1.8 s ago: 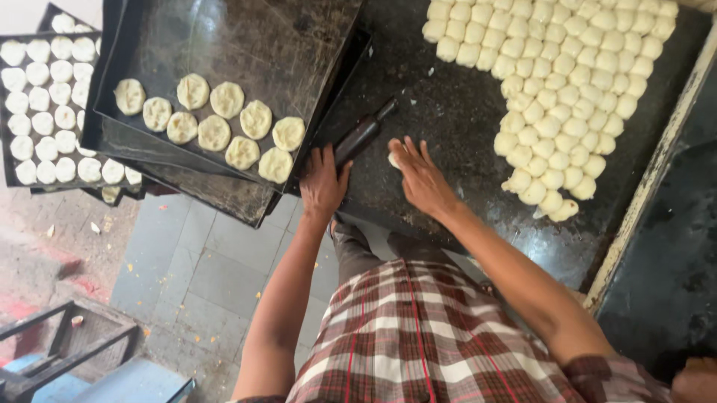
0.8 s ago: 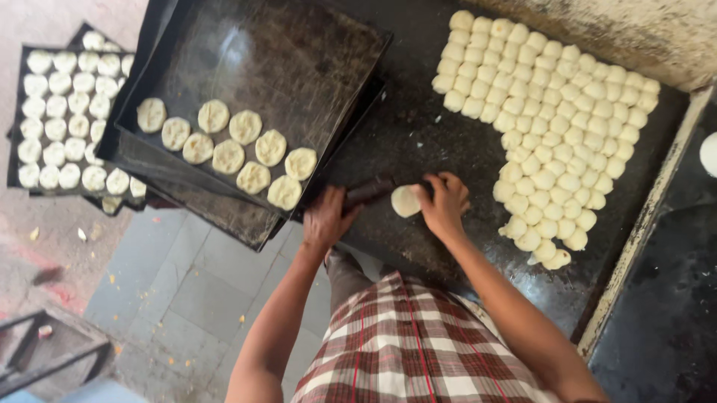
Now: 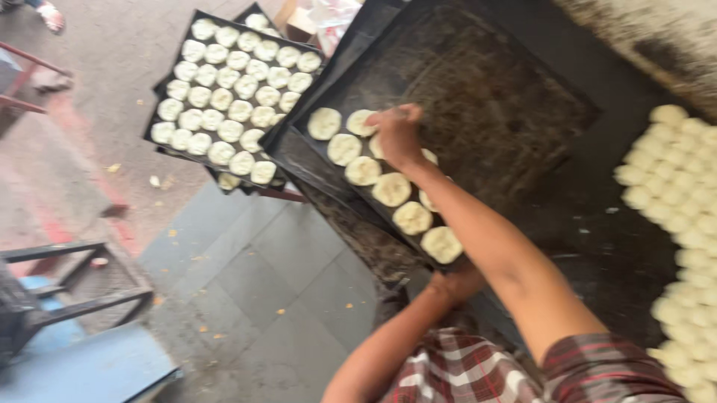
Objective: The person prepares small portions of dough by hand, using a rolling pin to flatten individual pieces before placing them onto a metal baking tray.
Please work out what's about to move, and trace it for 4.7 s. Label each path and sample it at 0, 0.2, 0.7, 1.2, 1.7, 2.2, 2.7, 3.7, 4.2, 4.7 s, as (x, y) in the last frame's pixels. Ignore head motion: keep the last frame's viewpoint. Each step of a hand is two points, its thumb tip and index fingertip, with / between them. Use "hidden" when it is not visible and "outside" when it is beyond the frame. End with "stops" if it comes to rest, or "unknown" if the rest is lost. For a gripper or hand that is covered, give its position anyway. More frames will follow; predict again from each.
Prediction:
dark wooden rolling pin: (511, 252) (508, 250) (501, 245) (518, 234) (521, 234) (549, 276) (539, 268) (513, 248) (502, 239) (520, 243)
small pale dough piece: (361, 122) (376, 129) stops
small pale dough piece: hidden hidden hidden (611, 276) (555, 270) (563, 287) (572, 289) (370, 109) stops
left hand: (495, 269)/(497, 254) (501, 267)/(497, 252) (485, 262)/(475, 236) (503, 253)/(487, 234) (505, 253)/(492, 230) (533, 283)/(522, 251) (522, 275)/(508, 250) (493, 277)/(496, 264) (486, 257)/(476, 230) (505, 262)/(495, 235)
right hand: (381, 122)/(366, 125) (378, 109)/(357, 103) (604, 283)/(608, 296) (615, 293)/(623, 279) (556, 280)/(546, 266) (620, 266)/(618, 255) (599, 283)/(609, 273) (450, 141)/(432, 141) (663, 316)/(674, 304) (581, 291)/(589, 272)

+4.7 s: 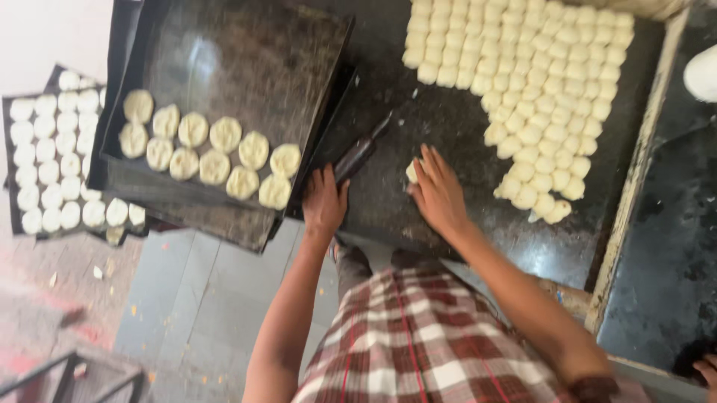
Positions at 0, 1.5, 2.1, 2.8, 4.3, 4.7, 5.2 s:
dark wooden rolling pin: (353, 159) (359, 154) (359, 157) (360, 160) (391, 172) (364, 150) (370, 154)
small pale dough piece: (414, 171) (404, 170) (301, 118) stops
small pale dough piece: hidden hidden hidden hidden (410, 185) (415, 171) (264, 99)
left hand: (348, 181)/(327, 163) (357, 174)/(335, 165) (355, 183)/(339, 160) (349, 181)/(332, 163) (392, 185)/(375, 153) (363, 172)/(343, 158) (370, 178)/(358, 154)
right hand: (416, 177)/(414, 157) (400, 164)/(405, 157) (300, 91)/(294, 100) (512, 135)/(512, 120) (427, 141)/(424, 130) (416, 172)/(420, 161) (262, 110)/(271, 108)

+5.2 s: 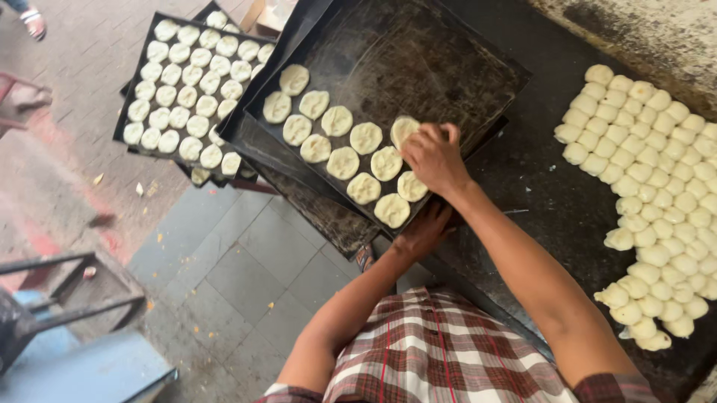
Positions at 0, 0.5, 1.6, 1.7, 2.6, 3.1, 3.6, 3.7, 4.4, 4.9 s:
dark wooden rolling pin: (461, 209) (463, 214) (457, 200) (462, 202) (461, 217) hidden hidden hidden (449, 191) (453, 187)
small pale dough piece: (618, 238) (618, 238) (517, 238) (508, 238) (503, 235) (446, 203) (383, 102) stops
small pale dough piece: hidden hidden hidden hidden hidden hidden hidden hidden (598, 241) (515, 201)
left hand: (451, 230)/(448, 204) (439, 229)/(439, 203) (445, 219)/(433, 195) (450, 221)/(439, 195) (450, 231)/(438, 206) (447, 226)/(437, 200) (439, 232)/(437, 205) (446, 233)/(444, 209) (436, 210)/(422, 188) (437, 210)/(427, 187)
right hand: (404, 143)/(409, 142) (404, 145)/(408, 122) (493, 245)/(476, 226) (491, 251)/(507, 217) (525, 219)/(540, 198) (453, 199)/(440, 177) (408, 101)/(391, 88) (404, 124)/(390, 115) (601, 250)/(605, 235) (526, 215)/(518, 200)

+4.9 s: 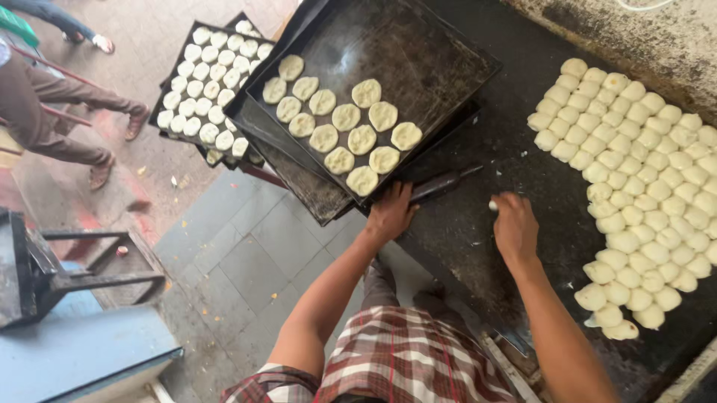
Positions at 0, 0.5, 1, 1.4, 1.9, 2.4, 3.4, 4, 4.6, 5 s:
dark wooden rolling pin: (434, 185) (437, 186) (444, 193) (470, 222) (448, 198) (443, 204) (450, 231) (436, 225) (432, 195) (436, 190)
small pale dough piece: (495, 205) (493, 200) (479, 227) (474, 239) (482, 232) (420, 169) (337, 93) (341, 86) stops
small pale dough piece: hidden hidden hidden hidden hidden hidden hidden hidden (565, 244) (494, 224)
left hand: (416, 206)/(409, 182) (422, 207)/(412, 183) (437, 208)/(423, 185) (466, 227)/(458, 194) (438, 215)/(423, 195) (429, 219)/(422, 197) (442, 225)/(437, 213) (421, 234)/(416, 226) (418, 211)/(405, 188) (422, 211)/(409, 191)
right hand: (502, 217)/(495, 202) (497, 204)/(490, 192) (450, 248)/(470, 224) (512, 198)/(513, 202) (482, 232)/(492, 225) (428, 157)/(425, 163) (317, 107)/(340, 78) (477, 184)/(470, 215) (567, 252)/(568, 238) (502, 239)/(498, 217)

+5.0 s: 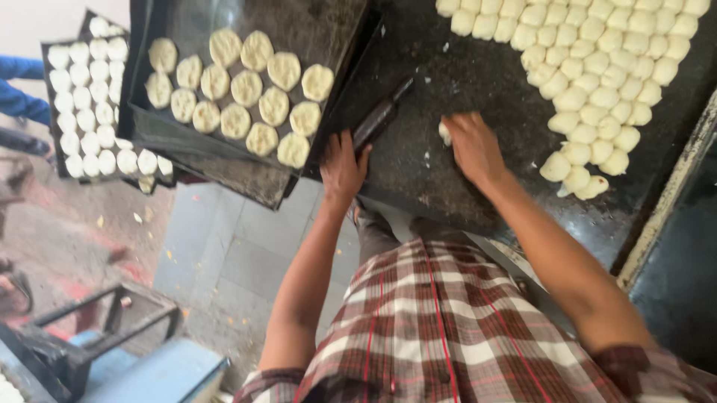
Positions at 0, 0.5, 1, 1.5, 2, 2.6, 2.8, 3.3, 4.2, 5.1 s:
dark wooden rolling pin: (374, 122) (380, 118) (423, 139) (386, 128) (392, 152) hidden hidden hidden (387, 121) (417, 161)
small pale dough piece: (446, 132) (435, 140) (436, 160) (436, 155) (205, 56) (200, 58) (214, 61) (194, 49) stops
small pale dough piece: hidden hidden hidden hidden hidden hidden hidden hidden (452, 140) (437, 158)
left hand: (369, 149)/(347, 135) (380, 146)/(353, 126) (417, 153)/(400, 118) (382, 147)/(360, 132) (386, 167)/(378, 146) (377, 170)/(375, 144) (378, 177)/(378, 151) (385, 182)/(380, 160) (381, 145)/(357, 129) (412, 178)/(396, 150)
right hand: (457, 144)/(445, 123) (409, 179)/(424, 136) (460, 116)/(458, 109) (439, 150)/(441, 143) (220, 47)/(221, 53) (191, 57)/(182, 37) (225, 74)/(226, 67) (253, 81)/(255, 78) (449, 161)/(454, 129) (459, 130)/(465, 109)

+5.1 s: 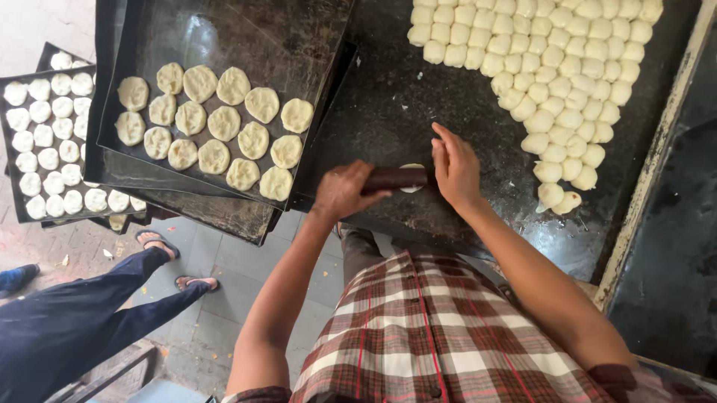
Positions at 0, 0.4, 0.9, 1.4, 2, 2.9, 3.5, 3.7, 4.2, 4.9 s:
dark wooden rolling pin: (392, 178) (395, 189) hidden hidden (382, 163) (360, 133) (358, 136) (360, 139) (399, 162) hidden
small pale dough piece: (411, 178) (411, 178) (332, 165) (134, 60) stops
small pale dough piece: hidden hidden hidden hidden hidden (422, 160) (409, 166) (405, 167) (412, 168) (338, 141)
left hand: (389, 194)/(372, 167) (383, 200)/(378, 169) (363, 165)/(351, 147) (355, 173)/(353, 157) (364, 185)/(357, 163) (353, 162)/(331, 146) (351, 159)/(331, 140) (360, 154)/(337, 135) (391, 184)/(377, 150) (371, 167)/(356, 145)
right hand: (430, 147)/(433, 127) (435, 166)/(443, 141) (340, 160)/(339, 155) (150, 17)/(144, 11) (385, 100)/(389, 135) (431, 169)/(417, 146) (392, 189)/(397, 150) (382, 203)/(395, 168) (430, 138)/(428, 130) (333, 135)/(337, 136)

